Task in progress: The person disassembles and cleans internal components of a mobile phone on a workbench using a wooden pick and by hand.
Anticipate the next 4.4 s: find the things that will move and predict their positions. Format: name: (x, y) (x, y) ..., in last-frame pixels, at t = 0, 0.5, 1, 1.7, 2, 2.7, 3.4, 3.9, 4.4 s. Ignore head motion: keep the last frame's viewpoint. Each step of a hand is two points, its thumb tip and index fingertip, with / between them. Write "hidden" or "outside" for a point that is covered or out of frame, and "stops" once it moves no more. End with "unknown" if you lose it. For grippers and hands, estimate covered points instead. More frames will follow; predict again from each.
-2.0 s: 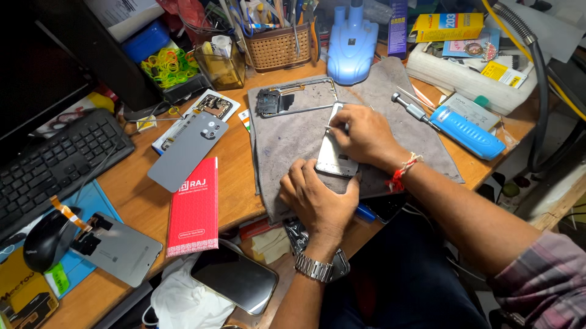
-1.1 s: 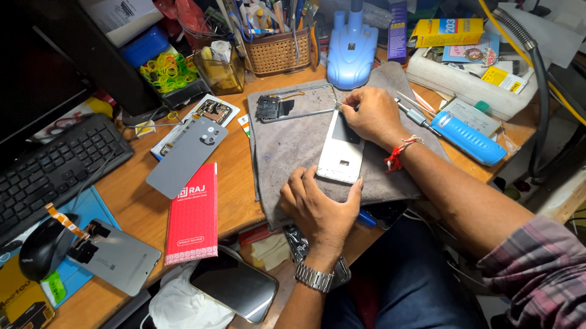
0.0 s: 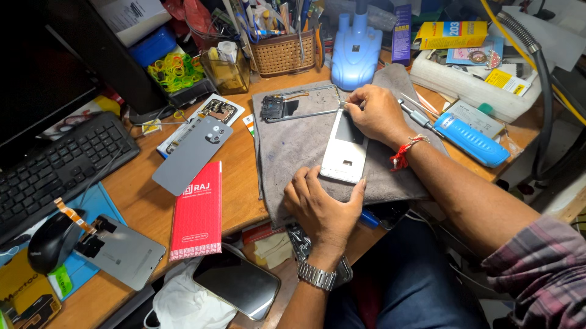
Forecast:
silver phone chassis with dark panel: (347, 144) (347, 144) (348, 145) (345, 147) (345, 145) (342, 150) stops
small razor blade: (343, 104) (341, 104) (340, 105) (328, 148) (323, 166) (374, 126) (320, 150) stops
left hand: (363, 184)/(318, 169) (363, 184)/(318, 169) (363, 184)/(318, 169) (363, 185)/(318, 170) (355, 188)/(318, 170) (347, 176)/(309, 158) (341, 196)/(304, 180) (339, 196)/(301, 178) (341, 193)/(299, 172)
right hand: (345, 107)/(349, 104) (345, 107)/(348, 105) (344, 108)/(348, 107) (336, 148)/(335, 147) (330, 166)/(330, 165) (375, 138)/(368, 121) (323, 153)/(323, 148) stops

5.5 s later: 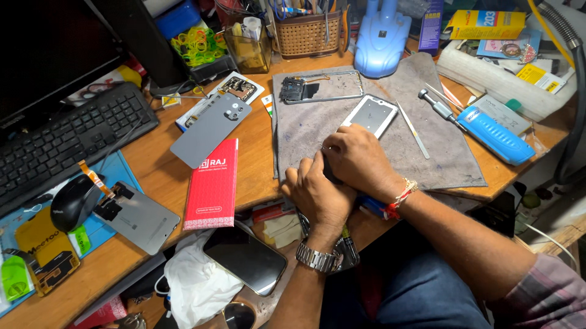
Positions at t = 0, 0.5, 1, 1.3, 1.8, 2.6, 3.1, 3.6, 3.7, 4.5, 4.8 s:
silver phone chassis with dark panel: (361, 131) (358, 134) (369, 107) (404, 116) (380, 140) (375, 140) (365, 131) stops
small razor blade: (324, 150) (359, 115) (519, 97) (546, 89) (340, 128) (333, 133) (324, 142) (333, 132) (334, 131) (327, 138) (327, 140)
left hand: (346, 179)/(326, 154) (365, 171)/(317, 151) (368, 141)/(325, 116) (379, 151)/(347, 119) (350, 171)/(327, 151) (342, 173)/(333, 159) (340, 174)/(334, 167) (349, 164)/(320, 137) (351, 165)/(321, 138) stops
right hand: (327, 151)/(328, 148) (363, 117)/(363, 112) (524, 98)/(527, 95) (552, 92)/(557, 87) (343, 129)/(343, 125) (339, 136)/(339, 131) (326, 146)/(327, 139) (341, 134)/(339, 128) (341, 134)/(340, 128) (333, 139)/(333, 133) (335, 139)/(332, 134)

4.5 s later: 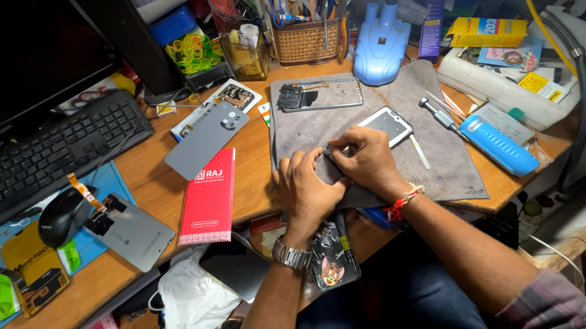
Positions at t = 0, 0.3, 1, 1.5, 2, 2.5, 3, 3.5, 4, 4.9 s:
silver phone chassis with dark panel: (370, 140) (369, 140) (369, 139) (371, 141) (369, 139) (369, 139) (371, 141) (372, 139) (371, 144) (392, 152)
small razor blade: (327, 149) (326, 150) (325, 149) (329, 149) (326, 148) (325, 149) (329, 148) (327, 149) (373, 124) (423, 113)
left hand: (348, 181)/(322, 152) (350, 181)/(322, 153) (346, 180)/(319, 157) (350, 181)/(321, 157) (346, 181)/(320, 156) (345, 180)/(320, 156) (352, 181)/(322, 157) (348, 179)/(323, 154) (358, 178)/(315, 142) (355, 173)/(337, 121)
right hand: (333, 150)/(332, 143) (335, 150)/(332, 145) (330, 149)/(328, 143) (335, 146)/(332, 141) (331, 147)/(329, 143) (328, 150)/(327, 144) (335, 145)/(333, 140) (333, 151)/(329, 146) (370, 123)/(370, 120) (433, 109)/(424, 105)

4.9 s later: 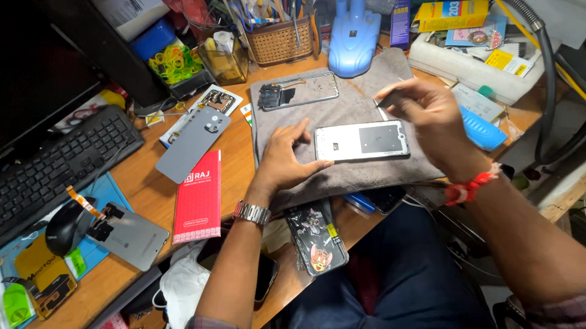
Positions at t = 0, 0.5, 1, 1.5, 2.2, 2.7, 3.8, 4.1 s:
small razor blade: (383, 101) (317, 122) (316, 124) (311, 129) (325, 107) (318, 121) (314, 128) (313, 135)
left hand: (329, 165)/(308, 117) (320, 163)/(307, 152) stops
right hand: (391, 97)/(382, 94) (322, 123)/(318, 117) (318, 127)/(318, 121) (314, 130)/(315, 125) (326, 117)/(319, 104) (325, 121)/(319, 115) (320, 128)/(319, 123) (318, 137)/(317, 133)

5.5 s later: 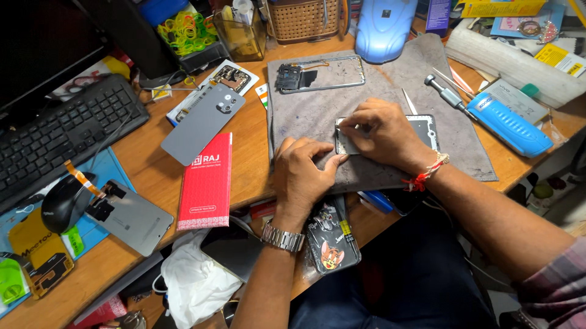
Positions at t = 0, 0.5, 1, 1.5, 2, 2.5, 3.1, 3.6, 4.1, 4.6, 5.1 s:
silver phone chassis with dark panel: (386, 136) (386, 137) (386, 134) (387, 134) (387, 133) (387, 134) (387, 136) (388, 136) (388, 135) (373, 156) (373, 156)
small razor blade: (339, 126) (338, 149) (348, 113) (339, 123) (342, 118) (340, 121) (341, 148) (340, 147) (389, 99) (342, 117) (335, 126)
left hand: (344, 157)/(331, 149) (342, 158)/(330, 150) (344, 158)/(330, 151) (339, 157)/(333, 147) (340, 157)/(334, 149) (340, 157)/(334, 149) (340, 160)/(333, 148) (340, 160)/(333, 149) (341, 155)/(332, 148) (331, 146)/(325, 142) (338, 149)/(328, 135)
right hand: (347, 132)/(345, 126) (347, 150)/(344, 143) (353, 115)/(352, 112) (343, 129)/(344, 124) (348, 118)/(346, 112) (345, 121)/(343, 116) (349, 151)/(345, 144) (347, 149)/(345, 143) (393, 98)/(393, 97) (351, 120)/(346, 114) (343, 123)/(340, 117)

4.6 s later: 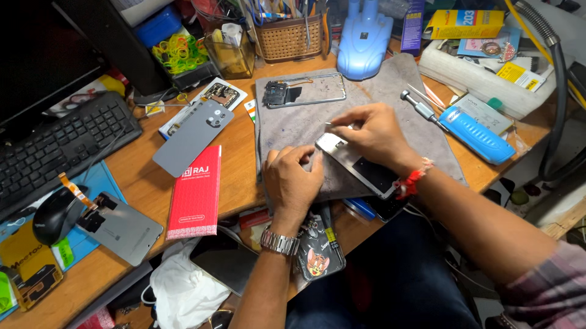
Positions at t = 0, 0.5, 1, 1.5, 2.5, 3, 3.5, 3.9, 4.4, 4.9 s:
silver phone chassis with dark panel: (359, 164) (359, 164) (361, 167) (361, 166) (362, 165) (363, 165) (363, 166) (363, 163) (365, 158) (374, 156)
small razor blade: (329, 128) (323, 137) (321, 141) (324, 139) (322, 138) (322, 141) (324, 139) (325, 135) (349, 110) (403, 152)
left hand: (320, 156)/(314, 152) (326, 158)/(316, 145) (325, 161)/(319, 147) (328, 159)/(319, 146) (329, 160)/(318, 145) (329, 161)/(318, 145) (330, 161)/(319, 145) (330, 160)/(319, 144) (330, 162)/(320, 147) (397, 198)/(388, 210)
right hand: (337, 131)/(333, 126) (330, 134)/(328, 128) (324, 144)/(324, 139) (331, 137)/(327, 131) (329, 138)/(325, 132) (330, 141)/(325, 137) (336, 143)/(330, 138) (330, 134)/(327, 128) (350, 114)/(350, 110) (405, 155)/(407, 152)

